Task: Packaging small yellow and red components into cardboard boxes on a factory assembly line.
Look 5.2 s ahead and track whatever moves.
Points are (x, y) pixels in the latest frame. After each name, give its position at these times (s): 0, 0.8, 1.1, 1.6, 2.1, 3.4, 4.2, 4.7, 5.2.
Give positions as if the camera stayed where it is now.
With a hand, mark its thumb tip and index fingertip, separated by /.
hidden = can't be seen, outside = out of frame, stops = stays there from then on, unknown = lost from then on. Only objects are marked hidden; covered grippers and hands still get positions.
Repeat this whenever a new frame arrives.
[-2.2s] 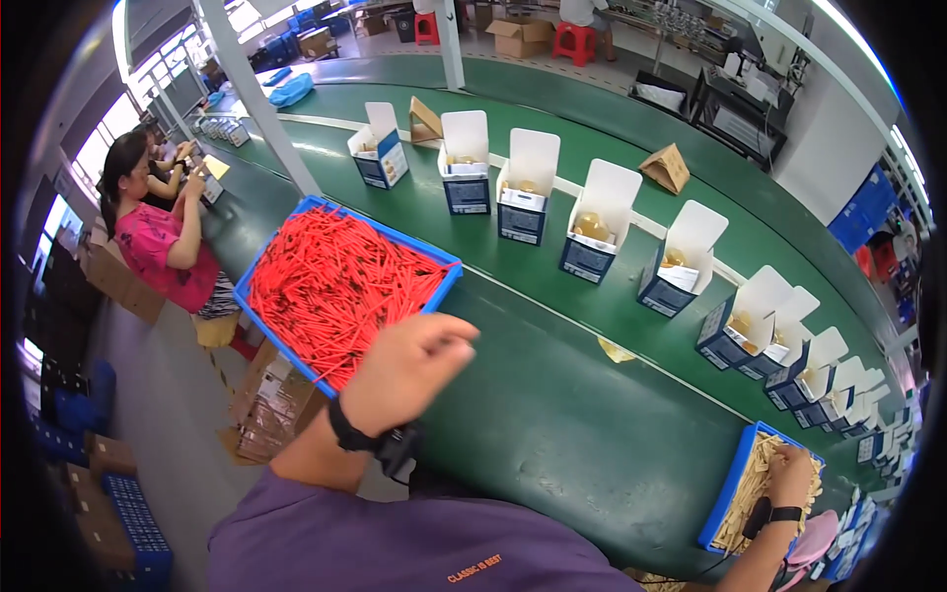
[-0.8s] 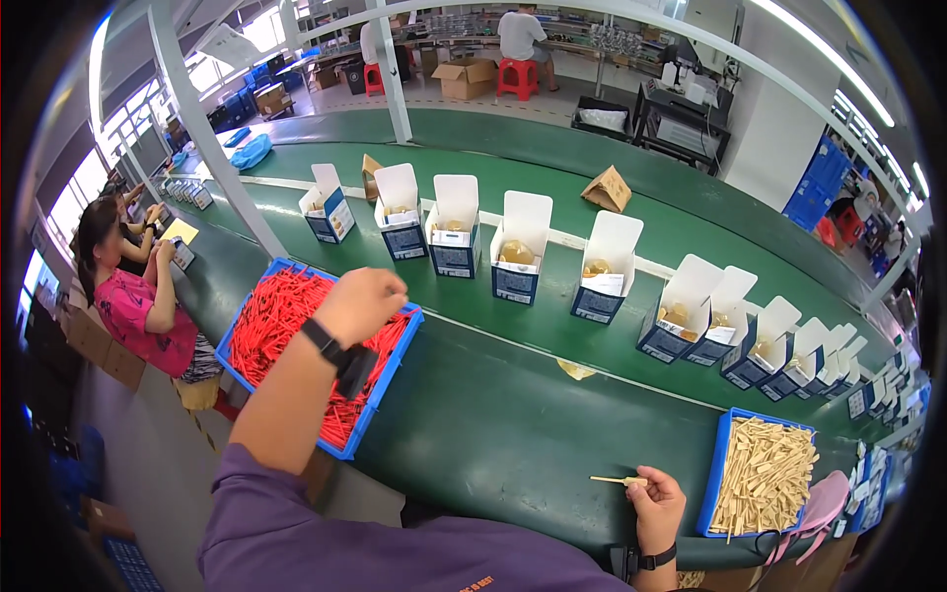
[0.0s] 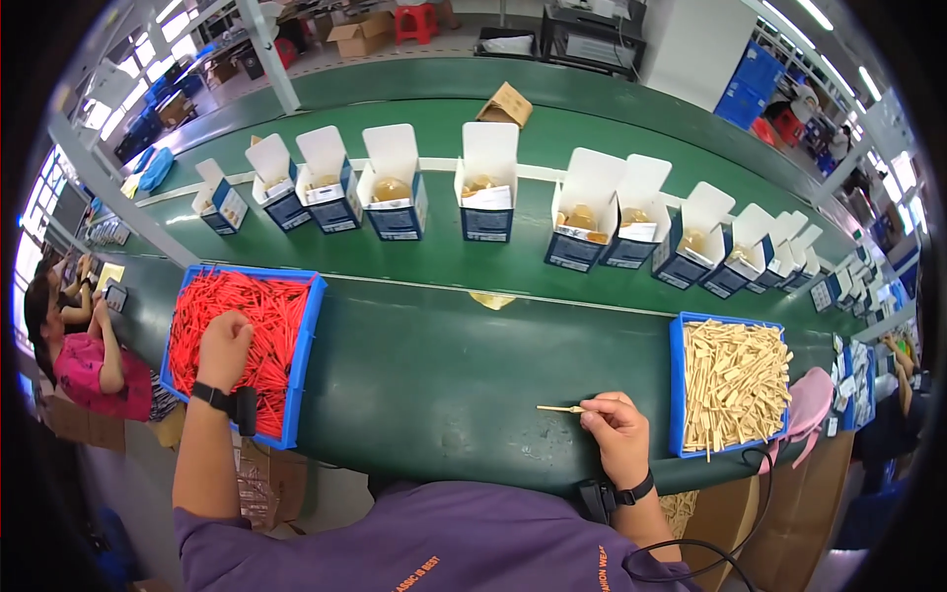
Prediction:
open blue and white carton: (280, 194) (280, 194) (280, 194) (267, 182) (322, 188) (806, 340) stops
pale yellow stick tool: (562, 408) (582, 402) (590, 401) (598, 403) (529, 392) (558, 433) (556, 432) (532, 411) (544, 408)
left hand: (246, 327)/(242, 327) (293, 211)/(272, 191) (259, 210)/(258, 212) (250, 189)/(251, 199) (269, 177)/(273, 145) (784, 350)/(788, 334) (197, 255)/(195, 257) (218, 239)/(215, 234) (231, 236)/(229, 235)
right hand: (587, 413)/(586, 404) (610, 401)/(608, 393) (614, 403)/(614, 396) (622, 402)/(622, 397) (553, 389)/(550, 380) (571, 435)/(571, 423) (583, 429)/(583, 421) (559, 410)/(562, 404) (569, 403)/(571, 398)

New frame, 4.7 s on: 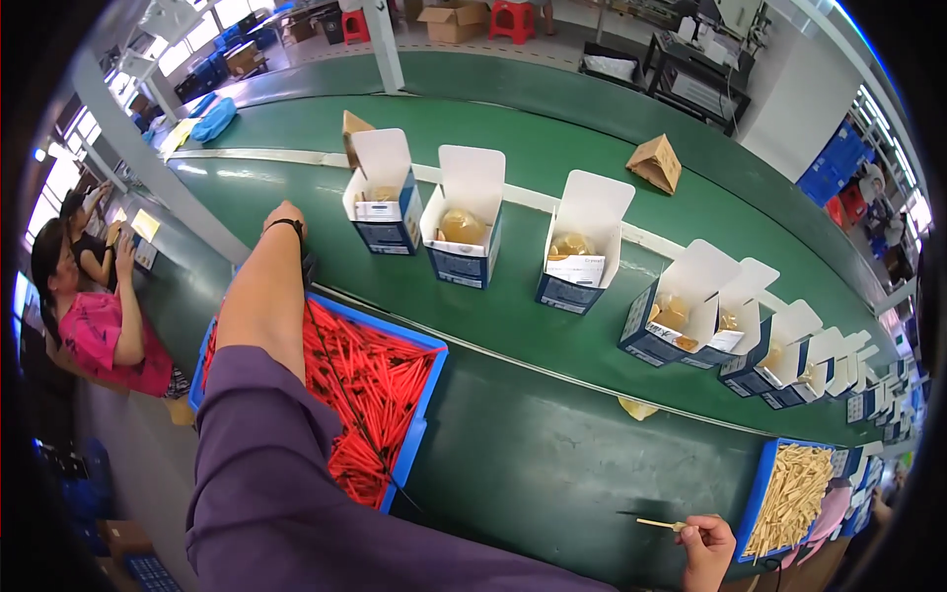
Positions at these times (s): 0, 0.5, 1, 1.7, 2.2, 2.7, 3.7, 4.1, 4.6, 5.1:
pale yellow stick tool: (661, 524) (671, 521) (657, 507) (676, 529) (672, 519) (738, 326) hidden hidden hidden hidden
small red brush: hidden (290, 196) hidden hidden (689, 517) (759, 326) hidden hidden hidden hidden
left hand: (295, 222)/(292, 215) (313, 224)/(310, 220) (333, 331)/(346, 309) (393, 412)/(403, 387) (688, 488)/(689, 440) (694, 379)/(693, 327) (690, 408)/(699, 352) (621, 497)/(621, 475) (348, 385)/(341, 386) (624, 485)/(625, 464)
right hand: (688, 528)/(688, 521) (697, 523)/(696, 516) (683, 509)/(685, 501) (696, 524)/(699, 511) (694, 486)/(683, 472) (769, 318)/(765, 309) (684, 333)/(684, 328) (751, 345)/(747, 328) (809, 483)/(810, 473) (787, 485)/(791, 481)

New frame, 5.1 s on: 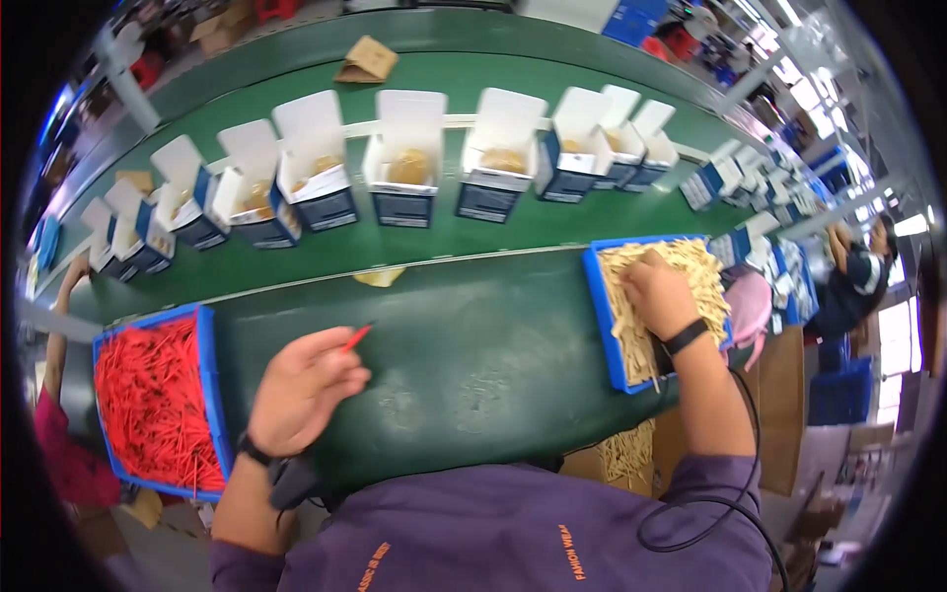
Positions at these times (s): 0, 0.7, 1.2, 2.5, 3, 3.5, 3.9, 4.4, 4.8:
small red brush: (357, 337) (405, 305) (409, 208) hidden hidden hidden hidden hidden hidden
pale yellow stick tool: hidden (407, 320) (403, 220) hidden hidden hidden hidden hidden hidden
small red brush: hidden hidden hidden hidden hidden (291, 327) (400, 299) (427, 315) (425, 175)
pale yellow stick tool: hidden hidden hidden hidden hidden hidden hidden (426, 329) (416, 185)
left hand: (331, 354)/(342, 335) (394, 321)/(398, 322) (373, 300)/(377, 300) (267, 396)/(266, 382) (164, 328)/(160, 326) (288, 335)/(303, 324) (390, 317)/(405, 310) (402, 326)/(412, 321) (372, 311)/(384, 303)
right hand: (626, 282)/(629, 277) (420, 300)/(417, 293) (417, 210)/(417, 212) (395, 183)/(387, 169) (634, 239)/(634, 225) (616, 296)/(625, 294) (622, 310)/(633, 317) (442, 325)/(443, 322) (435, 172)/(439, 175)

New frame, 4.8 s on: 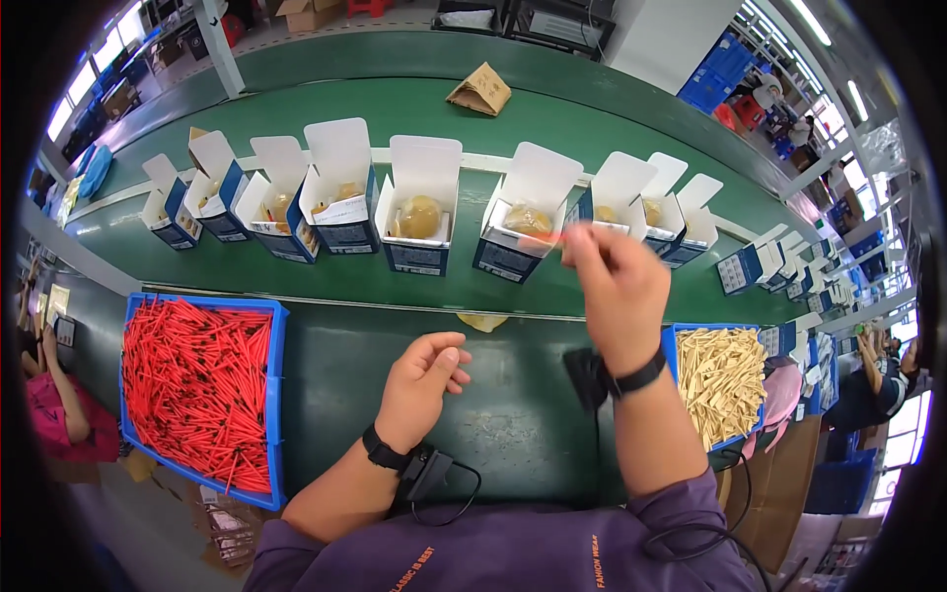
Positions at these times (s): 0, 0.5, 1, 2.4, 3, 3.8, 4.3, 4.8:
small red brush: (545, 237) (495, 248) hidden hidden (461, 238) stops
small red brush: hidden hidden hidden (445, 380) (525, 352) (535, 375) (552, 226) hidden
pale yellow stick tool: hidden hidden hidden hidden (559, 397) (540, 381) hidden hidden
left hand: (454, 353)/(466, 346) (469, 365)/(474, 353) (478, 386)/(482, 371) (444, 388)/(450, 371) (515, 371)/(520, 361) (527, 378)/(528, 372) (515, 364)/(514, 349) (517, 373)/(518, 358)
right hand: (558, 238)/(557, 239) (507, 248)/(514, 248) (496, 231)/(507, 228) (707, 342)/(711, 347) (569, 383)/(572, 378) (554, 366)/(550, 362) (560, 219)/(565, 216) (537, 247)/(540, 251)

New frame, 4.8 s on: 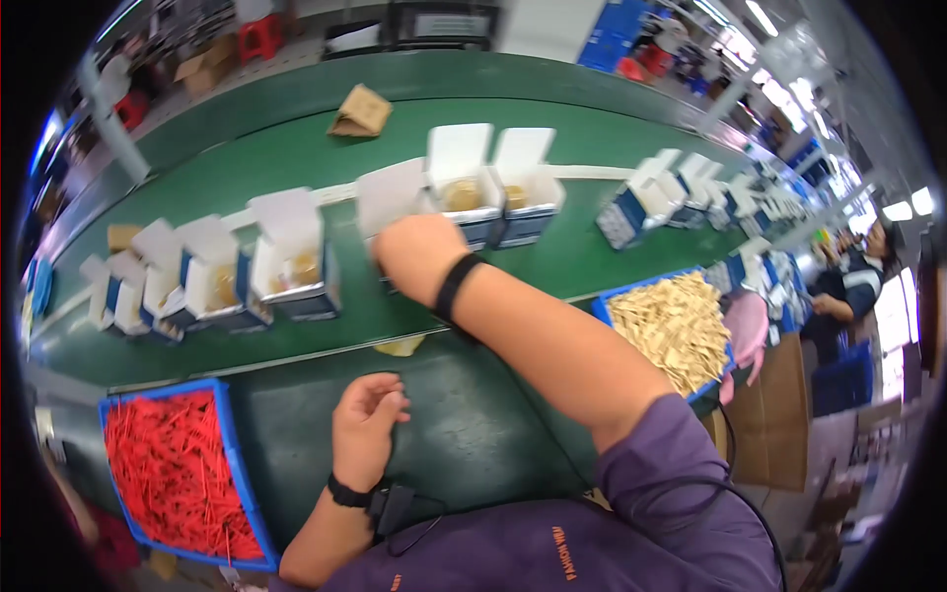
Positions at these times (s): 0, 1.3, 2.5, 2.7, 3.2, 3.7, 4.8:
small red brush: hidden hidden (468, 371) (472, 360) (453, 230) hidden hidden
pale yellow stick tool: hidden (661, 283) (474, 375) (476, 365) hidden hidden hidden
left hand: (402, 397)/(401, 380) (222, 459)/(219, 436) (462, 387)/(467, 385) (459, 385)/(464, 379) (376, 436)/(376, 419) (227, 508)/(220, 493) (189, 413)/(186, 398)
right hand: (393, 258)/(400, 261) (653, 292)/(651, 290) (479, 366)/(472, 365) (487, 334)/(482, 334) (460, 217)/(466, 219) (457, 226)/(461, 227) (656, 322)/(658, 314)

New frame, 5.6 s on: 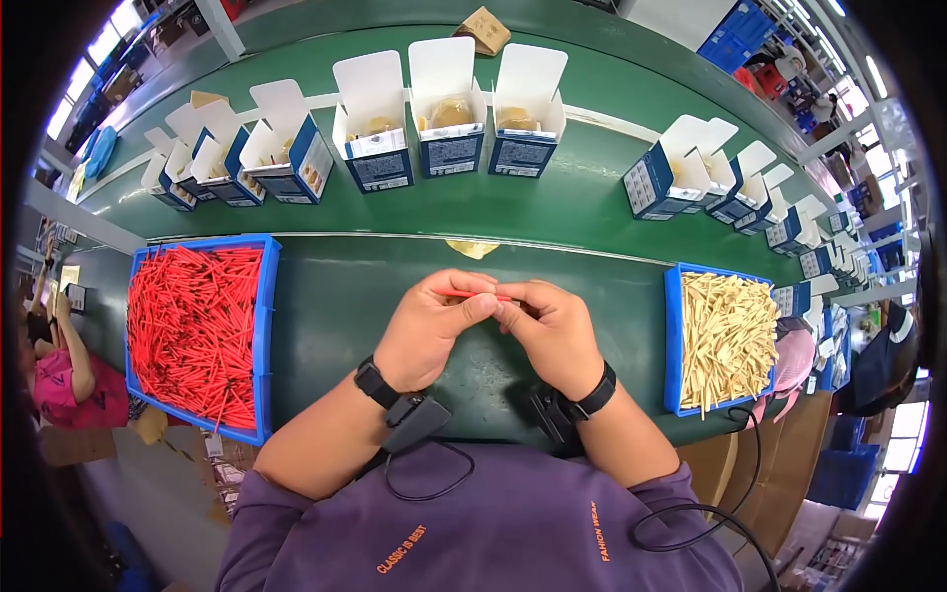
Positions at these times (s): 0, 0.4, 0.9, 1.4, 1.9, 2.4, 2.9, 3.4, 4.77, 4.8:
small red brush: (473, 295) (468, 284) (511, 127) (512, 160) hidden hidden hidden hidden hidden hidden
pale yellow stick tool: hidden (490, 288) (501, 217) (511, 153) hidden hidden hidden hidden hidden hidden
small red brush: hidden hidden hidden hidden hidden hidden hidden (475, 261) (551, 304) (551, 303)
left hand: (478, 294)/(483, 293) (474, 288)/(479, 284) (455, 273)/(459, 261) (469, 278)/(472, 265) (472, 293)/(474, 278) (261, 336)/(258, 330) (212, 295)/(216, 287) (486, 289)/(486, 285) (543, 315)/(548, 318) (542, 315)/(547, 317)
right hand: (497, 312)/(491, 299) (502, 274)/(494, 270) (524, 124)/(532, 122) (528, 151)/(534, 154) (500, 130)/(504, 132) (648, 210)/(641, 195) (695, 318)/(699, 318) (708, 290)/(708, 292) (565, 298)/(559, 284) (562, 305)/(555, 293)

